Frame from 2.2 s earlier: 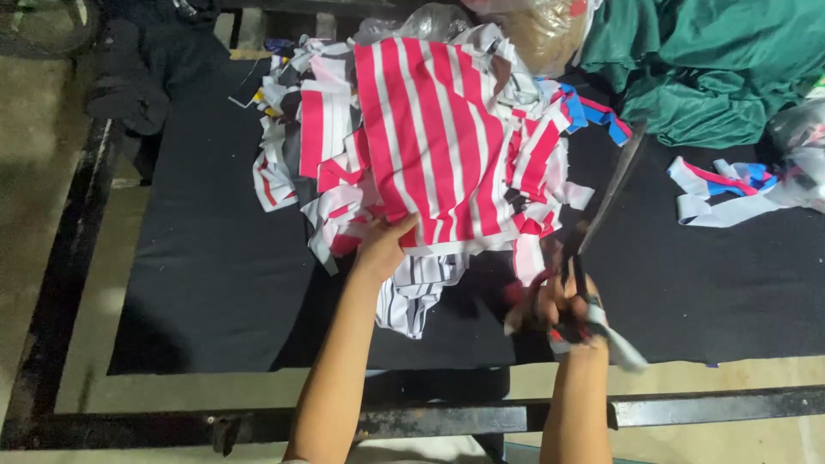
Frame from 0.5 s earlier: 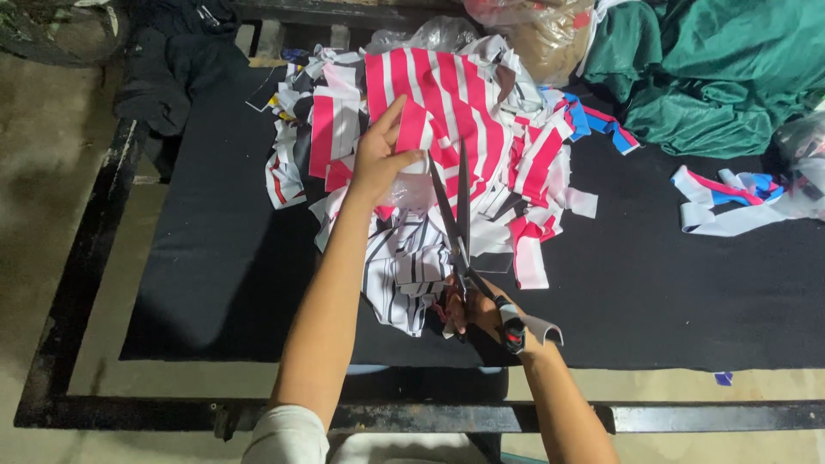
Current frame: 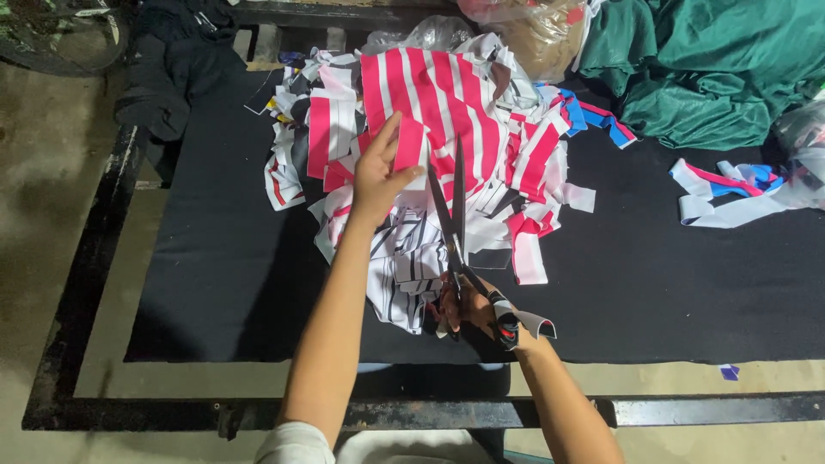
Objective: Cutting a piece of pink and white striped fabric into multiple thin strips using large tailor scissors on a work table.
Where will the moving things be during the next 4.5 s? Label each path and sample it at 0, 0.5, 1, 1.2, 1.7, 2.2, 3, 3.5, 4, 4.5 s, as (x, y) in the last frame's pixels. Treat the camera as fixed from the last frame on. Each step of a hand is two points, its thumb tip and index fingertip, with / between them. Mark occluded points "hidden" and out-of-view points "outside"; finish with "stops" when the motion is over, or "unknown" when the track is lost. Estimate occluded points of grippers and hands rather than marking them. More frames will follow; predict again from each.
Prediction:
large tailor scissors: (456, 260) (443, 264) (429, 260) (425, 261) (434, 259) stops
left hand: (422, 170)/(396, 112) (412, 197)/(362, 150) (397, 186)/(368, 156) (399, 188)/(369, 153) (408, 194)/(376, 150) (420, 191)/(386, 145) (418, 187)/(404, 187) (418, 189)/(411, 179) (412, 197)/(398, 180) (422, 195)/(396, 169)
right hand: (471, 303)/(437, 276) (449, 309)/(436, 311) (428, 308)/(422, 313) (432, 301)/(420, 303) (446, 297)/(423, 294) (439, 294)/(422, 292) (421, 306)/(412, 296) (431, 306)/(424, 288) (440, 295)/(429, 304) (441, 295)/(434, 310)

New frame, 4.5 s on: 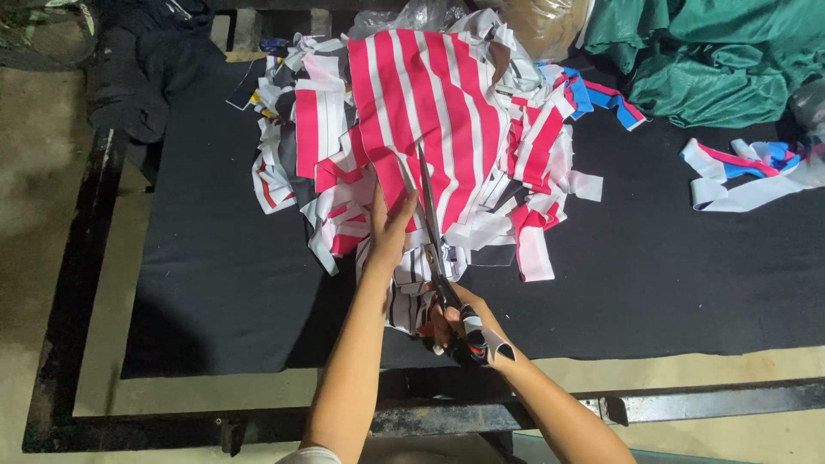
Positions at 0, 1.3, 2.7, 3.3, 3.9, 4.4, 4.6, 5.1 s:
left hand: (418, 196)/(389, 167) (417, 200)/(397, 173) (414, 195)/(397, 168) (417, 195)/(400, 168) stops
right hand: (443, 304)/(435, 318) (439, 305)/(428, 290) (436, 302)/(427, 299) (436, 301)/(428, 295) (434, 302)/(424, 300) (439, 301)/(429, 296) (441, 298)/(433, 294) (435, 296)/(432, 324)

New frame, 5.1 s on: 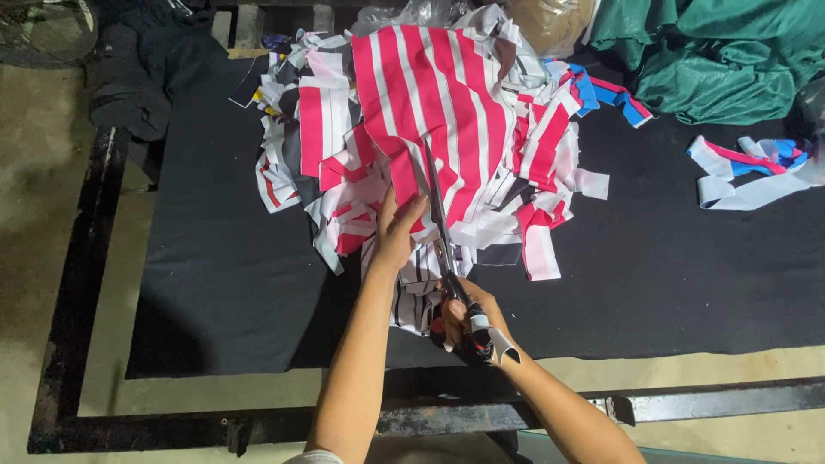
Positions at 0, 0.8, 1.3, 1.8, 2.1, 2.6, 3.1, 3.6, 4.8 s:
large tailor scissors: (445, 258) (445, 257) (444, 260) (429, 269) stops
left hand: (429, 198)/(412, 168) (428, 201)/(411, 169) (416, 200)/(397, 175) (385, 186)/(391, 184) (390, 186)/(392, 177) (388, 192)/(388, 183) (389, 197)/(390, 190) (393, 192)/(397, 186) (390, 193)/(397, 193)
right hand: (442, 296)/(439, 324) (443, 300)/(432, 300) (443, 304)/(438, 301) (429, 311)/(427, 309) (427, 313)/(423, 319) (431, 315)/(424, 316) (429, 322)/(426, 307) stops

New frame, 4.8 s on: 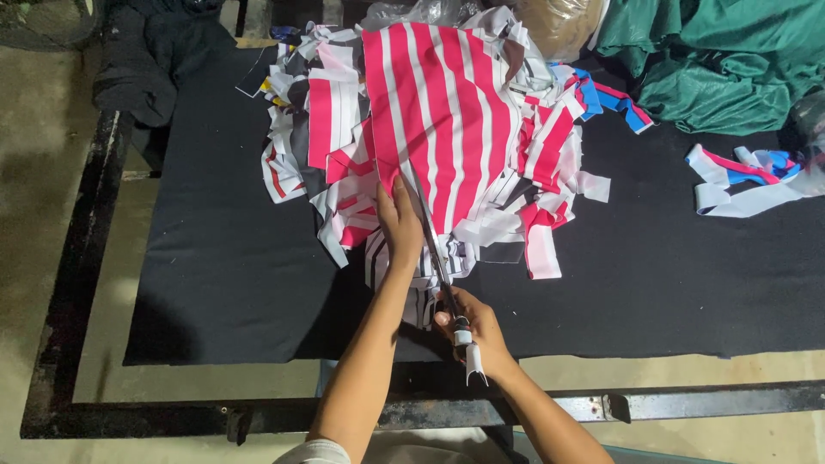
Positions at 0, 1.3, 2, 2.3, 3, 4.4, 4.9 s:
large tailor scissors: (440, 267) (440, 268) (445, 263) (447, 262) (448, 261) (541, 305) (638, 245)
left hand: (401, 187)/(407, 188) (399, 184)/(394, 175) (407, 187)/(410, 182) (414, 185)/(417, 181) (411, 183)/(414, 172) (376, 185)/(363, 181) (382, 180)/(381, 183)
right hand: (432, 314)/(432, 301) (436, 311)/(434, 309) (440, 306)/(437, 300) (439, 306)/(438, 301) (441, 304)/(439, 300) (542, 352)/(541, 319) (615, 269)/(641, 276)

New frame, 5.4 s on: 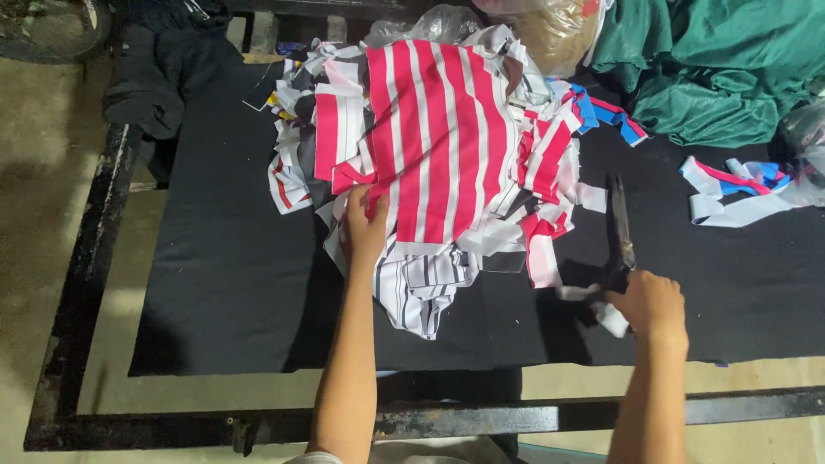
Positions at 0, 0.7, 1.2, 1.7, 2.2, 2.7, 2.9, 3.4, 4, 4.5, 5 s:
pink and white striped fabric piece: (437, 140) (442, 150) (455, 190) (481, 146) (464, 119) (482, 158) (497, 182) (487, 173) (447, 149) (438, 146) (441, 164)
left hand: (383, 198)/(375, 188) (412, 245)/(417, 224) (422, 319)/(429, 311) (421, 88)/(428, 105) (450, 207)/(444, 208) (424, 194)/(424, 190) (417, 174)/(417, 172) (402, 129)/(394, 117) (390, 78)/(344, 30) (453, 214)/(398, 185) (442, 234)/(398, 208)
right hand: (604, 294)/(630, 300) (486, 228)/(478, 222) (518, 280)/(510, 261) (572, 94)/(582, 109) (523, 168)/(536, 144) (560, 246)/(567, 228) (608, 245)/(596, 242) (570, 251)/(561, 229) (504, 247)/(520, 210) (498, 249)/(508, 221) (502, 250)/(504, 230)

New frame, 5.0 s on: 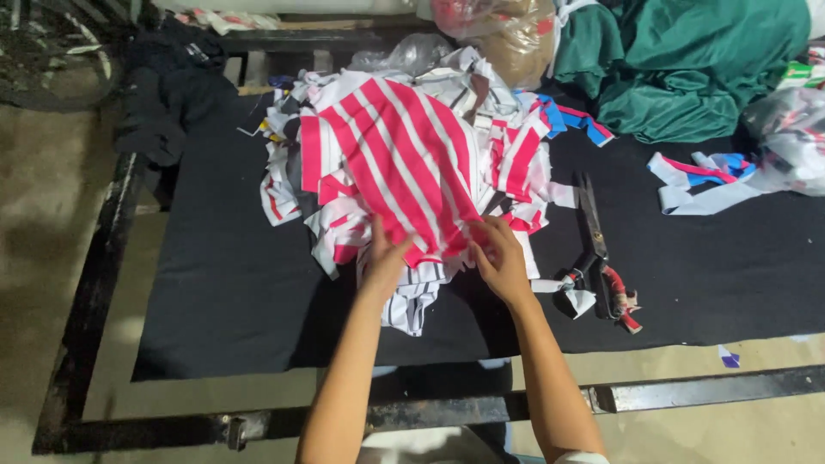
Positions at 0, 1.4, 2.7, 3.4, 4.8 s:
pink and white striped fabric piece: (406, 168) (414, 23) (419, 171) (423, 165) (414, 159)
right hand: (466, 242)/(467, 224) (492, 29)/outside (392, 135)/(386, 125) (321, 97)/(323, 84) (493, 151)/(484, 157)

